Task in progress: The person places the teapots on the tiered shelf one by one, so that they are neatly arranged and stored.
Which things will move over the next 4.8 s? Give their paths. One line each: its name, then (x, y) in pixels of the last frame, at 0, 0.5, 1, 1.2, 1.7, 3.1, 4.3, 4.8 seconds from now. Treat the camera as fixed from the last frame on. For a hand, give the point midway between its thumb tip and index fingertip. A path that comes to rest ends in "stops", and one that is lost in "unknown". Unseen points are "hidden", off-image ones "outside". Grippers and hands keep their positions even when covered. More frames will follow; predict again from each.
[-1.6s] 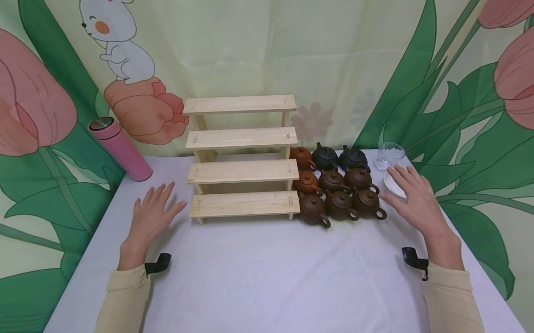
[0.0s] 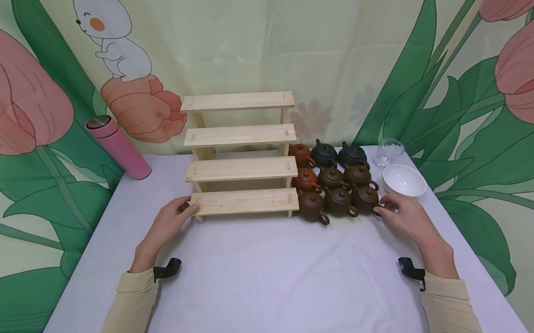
dark brown clay teapot: (365, 200) (365, 200) (365, 199) (366, 199) (367, 196) (347, 149) (298, 97) (268, 87)
right hand: (381, 207) (380, 211) (381, 212) (381, 213) (385, 207) (367, 157) (317, 105) (284, 96)

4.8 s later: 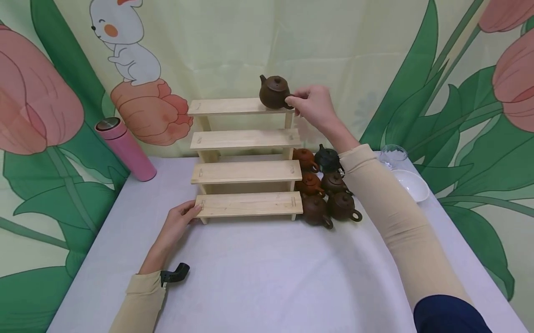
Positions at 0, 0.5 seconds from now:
dark brown clay teapot: (275, 93) (247, 91)
right hand: (290, 101) (263, 100)

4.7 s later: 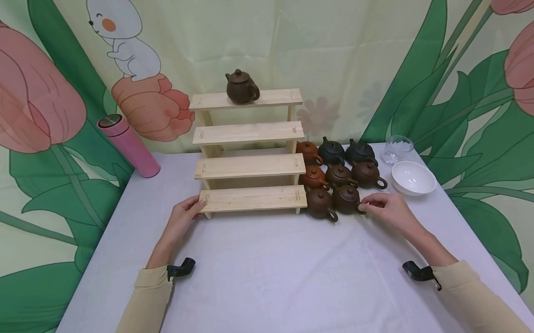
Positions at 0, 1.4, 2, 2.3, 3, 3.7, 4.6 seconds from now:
dark brown clay teapot: (345, 199) (349, 191) (345, 178) (342, 173) (334, 155) (319, 131) (296, 104)
right hand: (364, 206) (367, 202) (364, 188) (360, 181) (351, 164) (336, 138) (312, 109)

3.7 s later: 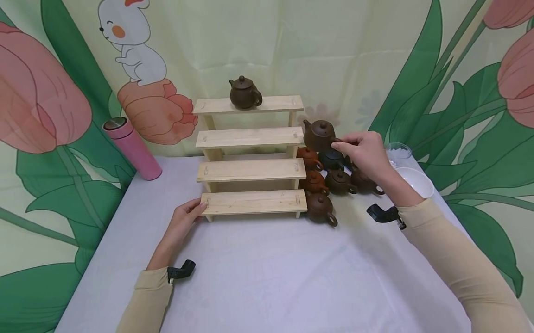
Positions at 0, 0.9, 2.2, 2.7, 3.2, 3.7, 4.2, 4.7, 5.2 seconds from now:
dark brown clay teapot: (320, 136) (298, 109) (276, 93) stops
right hand: (336, 143) (313, 114) (288, 95) (287, 95) (287, 98) (291, 99) (303, 112) (315, 128) (327, 145)

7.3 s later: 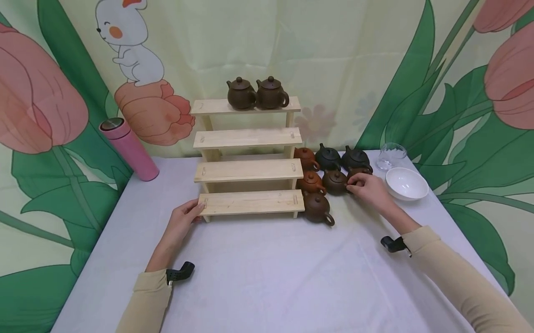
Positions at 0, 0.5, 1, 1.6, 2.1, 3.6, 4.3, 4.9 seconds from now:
squat brown clay teapot: (335, 182) (335, 182) (335, 183) (338, 175) (336, 161) (298, 142) (270, 139) (252, 136)
right hand: (353, 187) (352, 189) (351, 189) (357, 180) (356, 166) (319, 145) (289, 142) (269, 138)

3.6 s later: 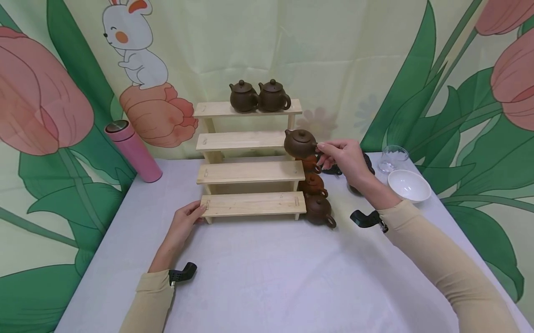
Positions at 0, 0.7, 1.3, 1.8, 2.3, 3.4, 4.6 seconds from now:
squat brown clay teapot: (300, 143) (272, 141) (254, 138) (244, 133) (239, 131) stops
right hand: (320, 147) (290, 144) (271, 140) (259, 137) (250, 136) (246, 138) (268, 147)

